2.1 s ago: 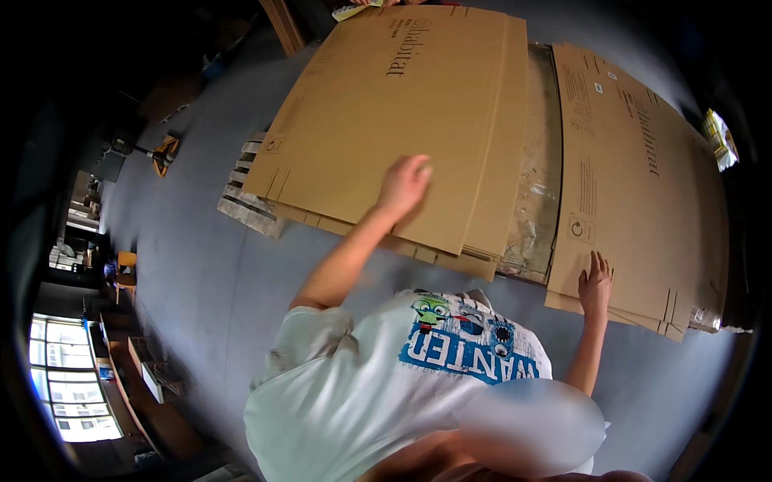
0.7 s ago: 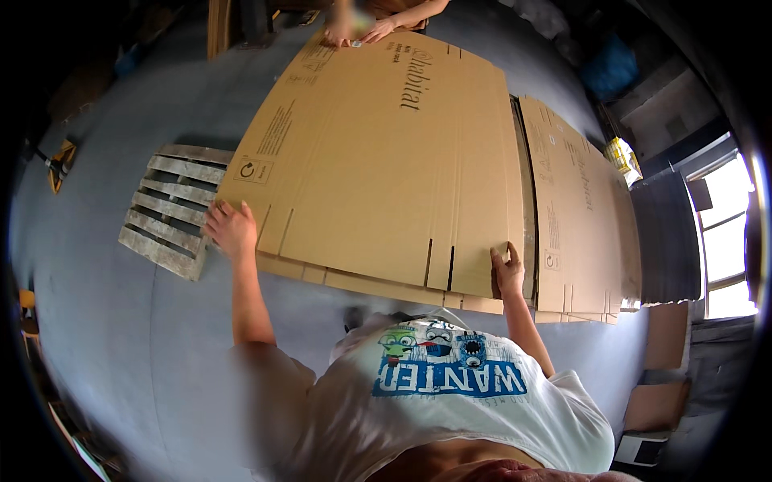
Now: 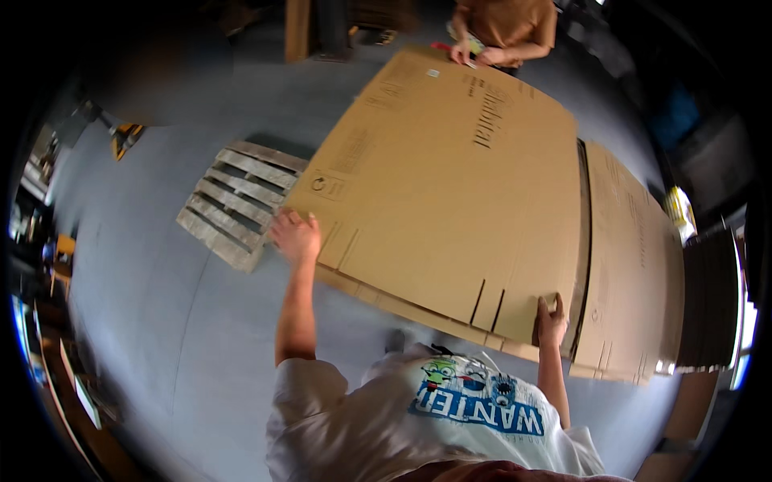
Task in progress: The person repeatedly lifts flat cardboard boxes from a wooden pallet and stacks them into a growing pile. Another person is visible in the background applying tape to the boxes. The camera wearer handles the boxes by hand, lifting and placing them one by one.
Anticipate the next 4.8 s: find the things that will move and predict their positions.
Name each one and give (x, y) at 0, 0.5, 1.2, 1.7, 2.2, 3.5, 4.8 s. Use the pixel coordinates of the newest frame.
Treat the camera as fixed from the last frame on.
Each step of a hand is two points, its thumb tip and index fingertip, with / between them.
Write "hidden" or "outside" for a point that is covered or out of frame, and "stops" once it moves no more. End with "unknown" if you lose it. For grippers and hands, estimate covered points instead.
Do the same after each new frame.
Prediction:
flat brown habitat cardboard box: (446, 193) (459, 184) (547, 233) (647, 285) (628, 277) (628, 277) hidden
flat brown habitat cardboard box: hidden hidden hidden (584, 250) (584, 250) (474, 185) (613, 255)
left hand: (307, 216)/(285, 209) (303, 216)/(282, 209) (364, 209)/(361, 206) (603, 287)/(593, 277) (567, 263)/(565, 257) (321, 208)/(307, 203) (511, 231)/(509, 222)
right hand: (541, 300)/(558, 294) (536, 302)/(555, 295) (655, 309)/(655, 302) (612, 344)/(623, 327) (592, 354)/(598, 335) (547, 290)/(563, 289) (674, 319)/(689, 313)

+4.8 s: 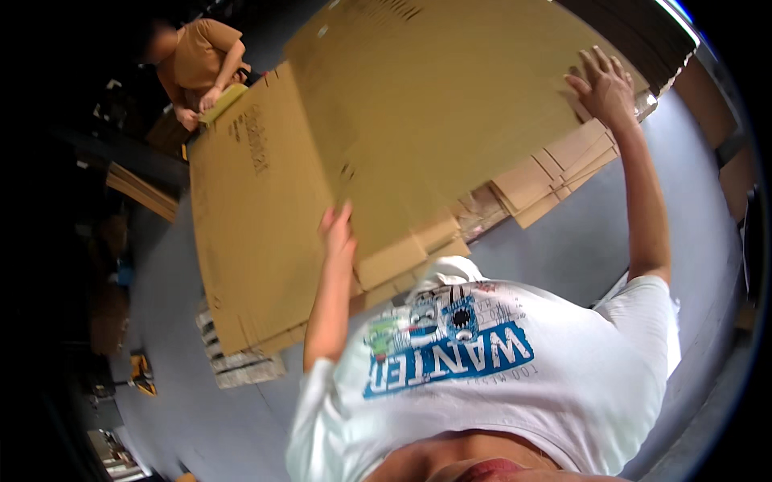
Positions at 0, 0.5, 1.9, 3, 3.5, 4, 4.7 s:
flat brown habitat cardboard box: (440, 108) (505, 91) (462, 85) (462, 85) hidden hidden hidden
flat brown habitat cardboard box: (265, 211) (265, 211) (260, 231) (266, 215) (412, 113) (505, 82) (476, 81)
left hand: (347, 203)/(343, 196) (471, 198)/(467, 195) (226, 324)/(219, 330) (214, 323)/(211, 330) (303, 238)/(301, 235) (464, 152)/(459, 157) (247, 287)/(238, 288)
right hand: (573, 77)/(582, 52) (521, 179)/(524, 155) (404, 229)/(419, 222) (399, 200)/(404, 194) (571, 69)/(575, 58) (512, 157)/(519, 139) (480, 182)/(484, 168)

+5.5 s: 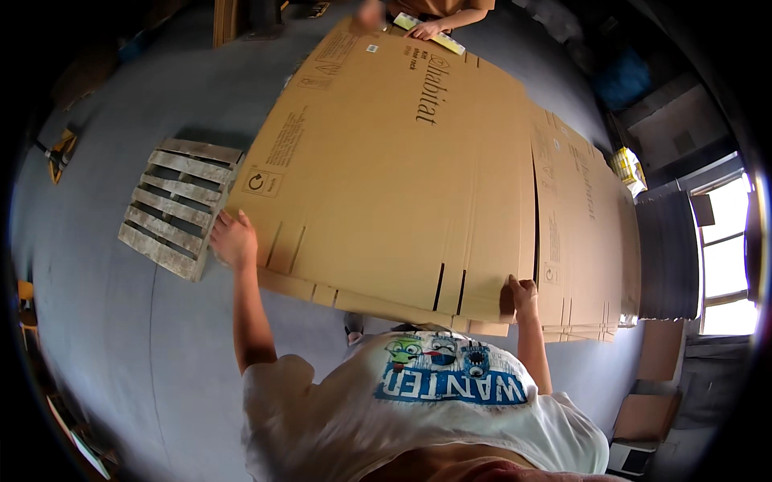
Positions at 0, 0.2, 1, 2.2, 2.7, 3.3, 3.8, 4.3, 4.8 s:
flat brown habitat cardboard box: (396, 175) (394, 174) (411, 174) (590, 250) (582, 236) stops
flat brown habitat cardboard box: hidden hidden hidden (398, 164) (398, 164) (405, 181) (390, 170) stops
left hand: (241, 213)/(222, 211) (239, 214)/(222, 213) (238, 211)/(220, 212) (540, 278)/(533, 273) (484, 262)/(482, 257) (250, 210)/(233, 210) (234, 199)/(222, 201) (235, 203)/(229, 211) (234, 200)/(227, 210)
right hand: (511, 278)/(516, 284) (508, 276)/(509, 283) (501, 278)/(501, 287) (566, 294)/(576, 288) (548, 297)/(558, 289) (509, 284)/(514, 285) (501, 268)/(507, 279) (502, 264)/(509, 272) (502, 264)/(508, 273)

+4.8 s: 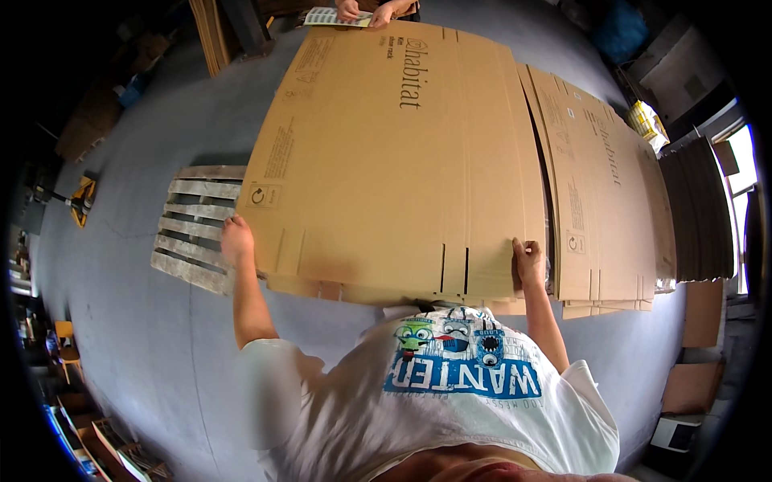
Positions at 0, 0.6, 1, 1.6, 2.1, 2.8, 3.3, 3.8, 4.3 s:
flat brown habitat cardboard box: (396, 163) (395, 160) (397, 156) (399, 155) (400, 157) (405, 158) (422, 168) (608, 191) (601, 197)
left hand: (237, 214)/(234, 224) (236, 214)/(233, 223) (237, 216)/(231, 223) (240, 211)/(227, 217) (243, 213)/(232, 220) (242, 214)/(232, 219) (258, 218)/(253, 222) (556, 225)/(543, 217) (537, 271)/(535, 271)
right hand: (515, 240)/(524, 248) (516, 239)/(525, 248) (516, 240)/(526, 248) (512, 246)/(518, 245) (517, 247)/(523, 245) (515, 249)/(522, 247) (566, 232)/(566, 229) (617, 258)/(630, 247) (577, 279)/(587, 267)

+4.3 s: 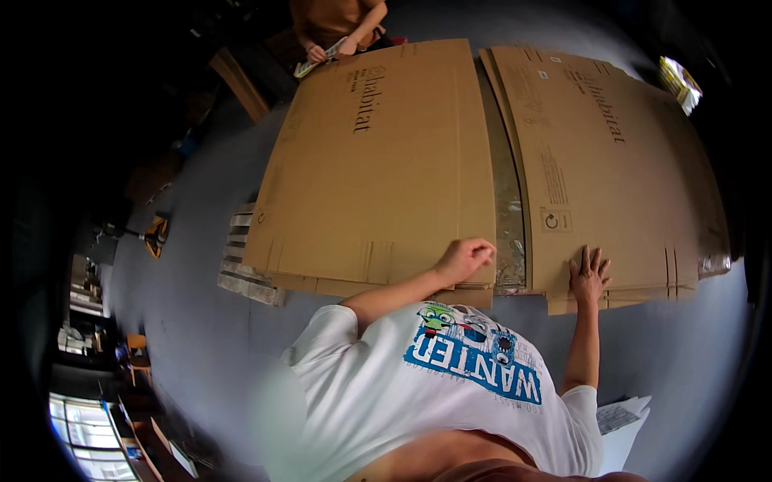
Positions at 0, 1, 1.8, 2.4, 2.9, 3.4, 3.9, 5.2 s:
flat brown habitat cardboard box: (374, 169) (326, 187) (330, 186) (330, 186) (328, 186) (334, 179) (367, 182) (617, 168)
left hand: (487, 253)/(488, 255) (265, 236)/(254, 235) (266, 237)/(256, 237) (266, 237)/(256, 237) (265, 237)/(255, 236) (264, 237)/(256, 239) (261, 229)/(260, 234) (522, 196)/(516, 201)
right hand: (574, 264)/(588, 248) (494, 249)/(517, 254) (500, 243)/(526, 234) (499, 242)/(526, 235) (499, 243)/(524, 237) (504, 244)/(516, 235) (513, 224)/(517, 217) (614, 252)/(609, 249)

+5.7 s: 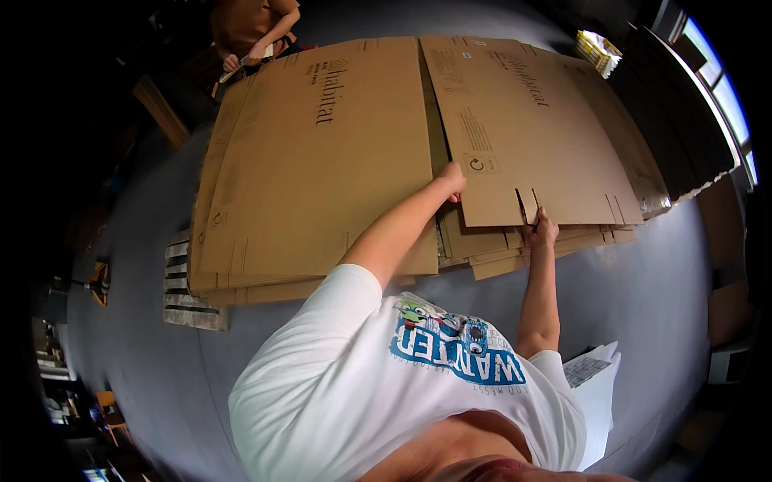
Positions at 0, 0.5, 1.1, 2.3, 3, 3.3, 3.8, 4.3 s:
flat brown habitat cardboard box: (531, 130) (518, 141) (478, 134) stops
flat brown habitat cardboard box: (332, 163) (332, 159) (298, 175) (289, 179) (291, 176) (289, 174) (287, 174) (296, 169)
left hand: (460, 179)/(456, 180) (252, 211)/(245, 206) (212, 255)/(206, 260) (201, 259)/(199, 266) stops
right hand: (539, 209)/(539, 208) (534, 240)/(535, 248) (437, 212)/(453, 222) (422, 204)/(440, 213) (422, 205)/(440, 213) (420, 205)/(438, 214) stops

